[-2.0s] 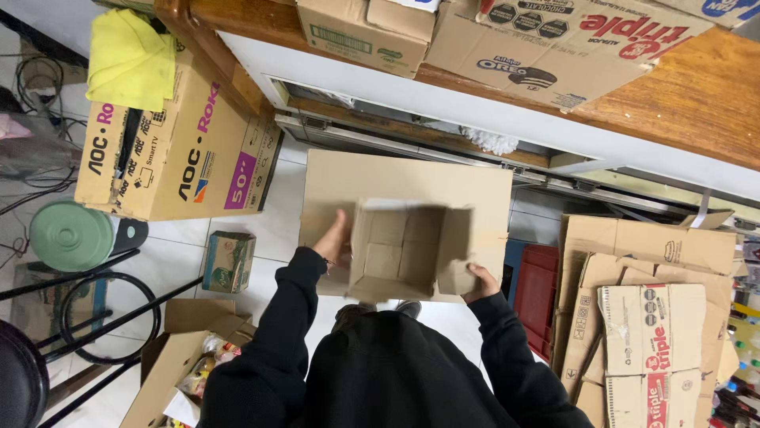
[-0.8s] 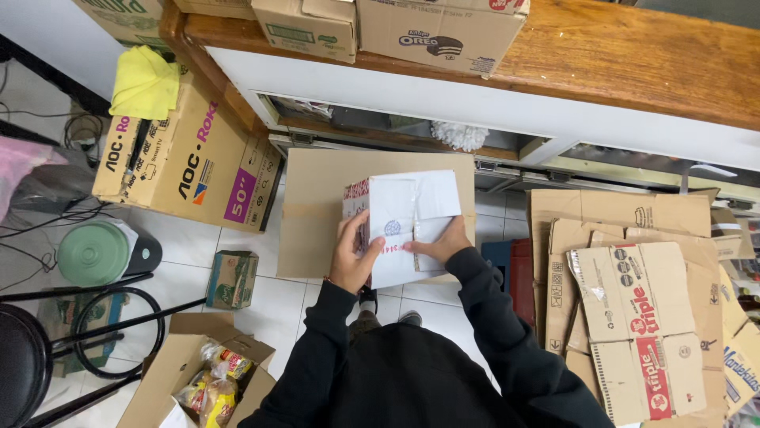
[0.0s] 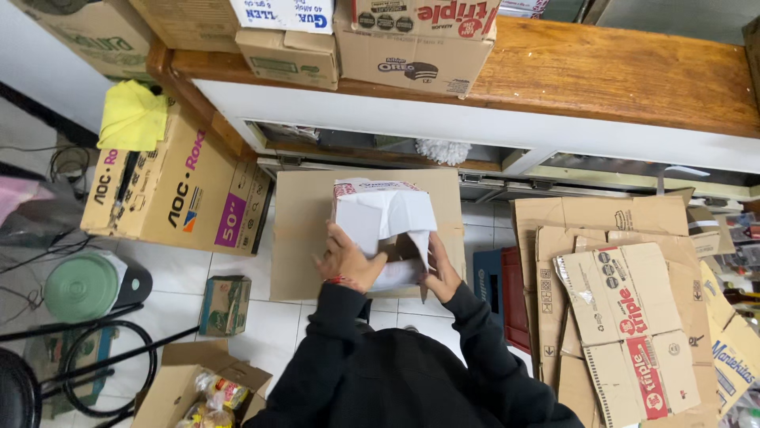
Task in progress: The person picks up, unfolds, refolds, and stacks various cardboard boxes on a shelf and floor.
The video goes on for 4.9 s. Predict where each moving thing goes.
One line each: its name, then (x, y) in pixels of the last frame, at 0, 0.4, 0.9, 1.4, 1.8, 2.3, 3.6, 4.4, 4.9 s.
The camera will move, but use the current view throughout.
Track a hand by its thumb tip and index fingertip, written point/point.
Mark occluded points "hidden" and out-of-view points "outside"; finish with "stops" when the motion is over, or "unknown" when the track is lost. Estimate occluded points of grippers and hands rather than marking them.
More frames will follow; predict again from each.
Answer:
white Vimar box with red pattern: (382, 232) (389, 229) (598, 256) (651, 336) (635, 308) stops
left hand: (388, 255)/(329, 222) (367, 287)/(382, 256) (457, 282)/(476, 257) (421, 320)/(427, 315) (420, 324)/(423, 318) (401, 304)/(404, 304) unknown
right hand: (417, 272)/(431, 224) (431, 252)/(418, 235) (545, 307)/(546, 307) (558, 332)/(526, 320) (539, 313)/(522, 305) (473, 214)/(464, 213) outside outside outside

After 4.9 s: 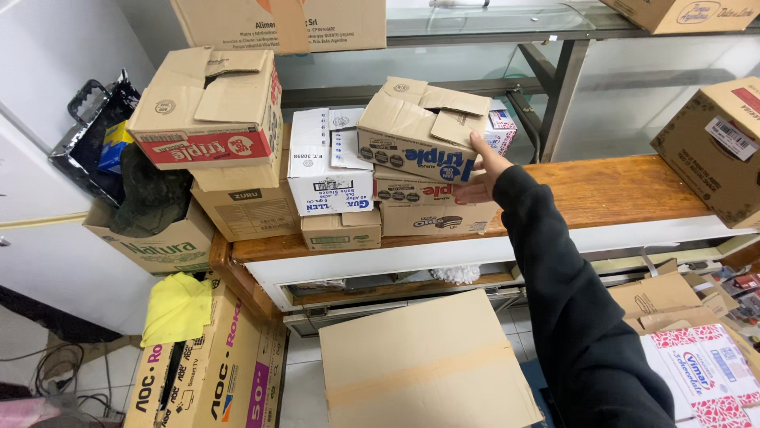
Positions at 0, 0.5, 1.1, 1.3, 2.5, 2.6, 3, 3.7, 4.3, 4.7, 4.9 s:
brown box with blue Triple logo: (424, 128) (487, 157) (449, 307) (455, 346) (441, 341) (441, 341) (417, 352) (409, 355) (431, 360) (496, 354) (639, 345)
right hand: (471, 131)/(467, 170) (550, 197)/(532, 192) (506, 337)/(501, 315) (509, 328)/(491, 314) (502, 359)/(486, 330) (509, 359)/(491, 325) (517, 316)/(475, 322) (438, 374)/(449, 326) (474, 350)/(458, 347) (515, 352)/(513, 351) (649, 384)/(632, 370)

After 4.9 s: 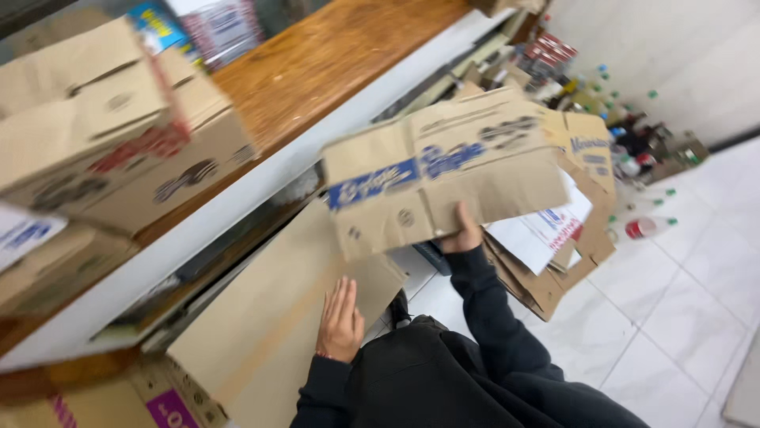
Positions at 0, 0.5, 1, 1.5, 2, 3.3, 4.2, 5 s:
brown box with blue Triple logo: (442, 172) (494, 185) stops
brown box with red Triple logo: (85, 117) (85, 117) (85, 117) (85, 129) (272, 135) (282, 305) (270, 316) (273, 306)
left hand: (355, 309)/(353, 281) (355, 315)/(358, 308) (344, 322)/(341, 316) (314, 352)/(313, 346) (230, 334)/(232, 322) (268, 332)/(224, 330) (249, 365)/(238, 329) (233, 351)/(245, 355)
right hand: (459, 201)/(448, 193) (452, 231)/(436, 242) (313, 160)/(305, 169) (154, 97)/(205, 111) (353, 148)/(346, 136) (315, 285)/(315, 234) (341, 260)/(310, 245) (307, 279)/(318, 231)

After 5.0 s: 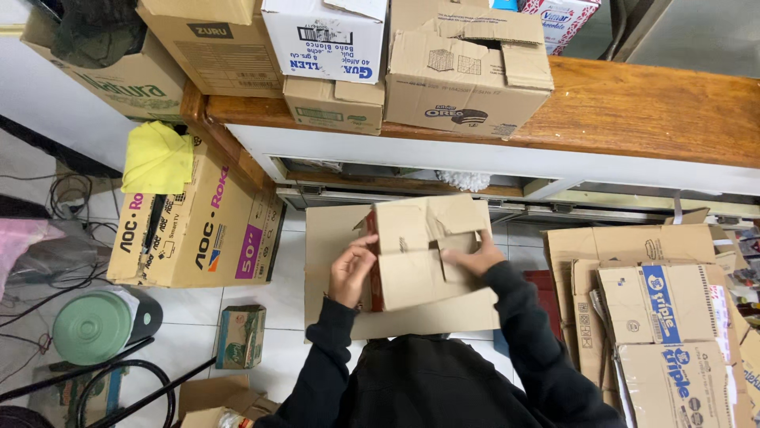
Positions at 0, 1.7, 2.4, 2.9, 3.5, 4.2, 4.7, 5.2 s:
brown box with red Triple logo: (427, 252) (499, 285) (711, 366) (668, 354) stops
left hand: (372, 254)/(373, 264) (452, 307)/(472, 295) (416, 367)/(422, 352) (404, 384)/(405, 370) (411, 350)/(406, 346) outside/(174, 26) outside (165, 97)/(180, 121)
right hand: (444, 254)/(474, 226) (522, 301)/(508, 288) (657, 391)/(649, 379) (601, 356)/(581, 347) (494, 309)/(483, 307) unknown

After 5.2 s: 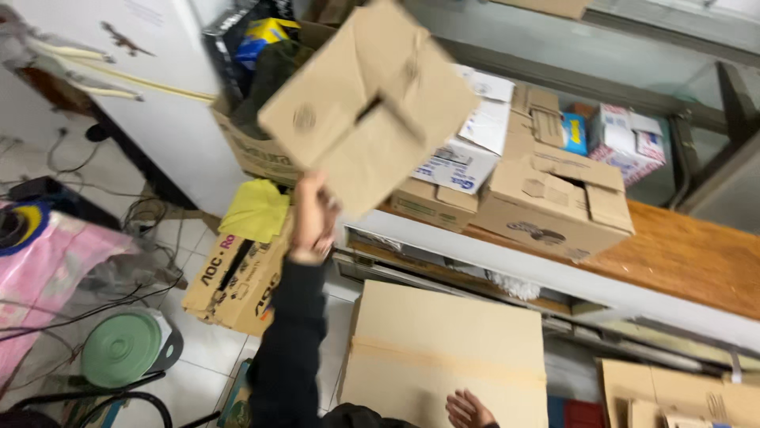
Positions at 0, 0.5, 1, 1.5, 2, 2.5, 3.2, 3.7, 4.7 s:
brown box with red Triple logo: (368, 109) (449, 337) (462, 339) (443, 344) (420, 344) (422, 341) (450, 349) (485, 361) (472, 341)
left hand: (319, 173)/(322, 192) (397, 337)/(403, 301) (387, 320)/(398, 309) (397, 328)/(399, 320) (418, 353)/(377, 300) (386, 326)/(382, 305) (386, 302)/(396, 319) (456, 375)/(408, 329) (404, 378)/(425, 360)
right hand: (464, 385)/(452, 389) (514, 316)/(495, 326) (511, 366)/(509, 344) (443, 361)/(482, 352) (436, 374)/(467, 352) (473, 368)/(469, 342) (527, 351)/(500, 348) (469, 380)/(504, 346) (481, 378)/(476, 346)

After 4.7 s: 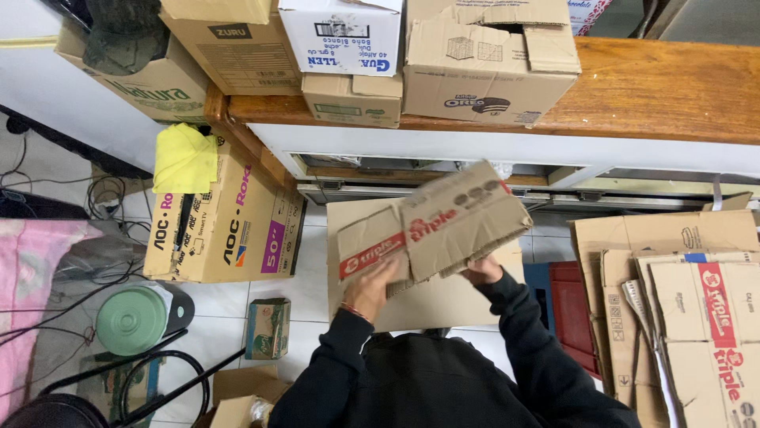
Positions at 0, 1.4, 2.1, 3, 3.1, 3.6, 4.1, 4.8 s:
brown box with red Triple logo: (430, 232) (711, 307) stops
white Guaymallen box with blue print: (342, 37) (342, 37) (342, 37) outside outside (410, 108) (436, 219) (434, 243)
left hand: (383, 282)/(401, 261) (460, 340)/(456, 321) (381, 153)/(363, 135) (327, 34)/(299, 23) (323, 43)/(305, 26) (343, 130)/(347, 119) (375, 202)/(379, 194) (435, 259)/(394, 225)
right hand: (463, 263)/(456, 235) (637, 364)/(606, 350) (514, 232)/(487, 227) outside/(418, 6) (440, 6)/(433, 12) (468, 74)/(458, 82) (485, 192)/(472, 191) (445, 250)/(470, 212)

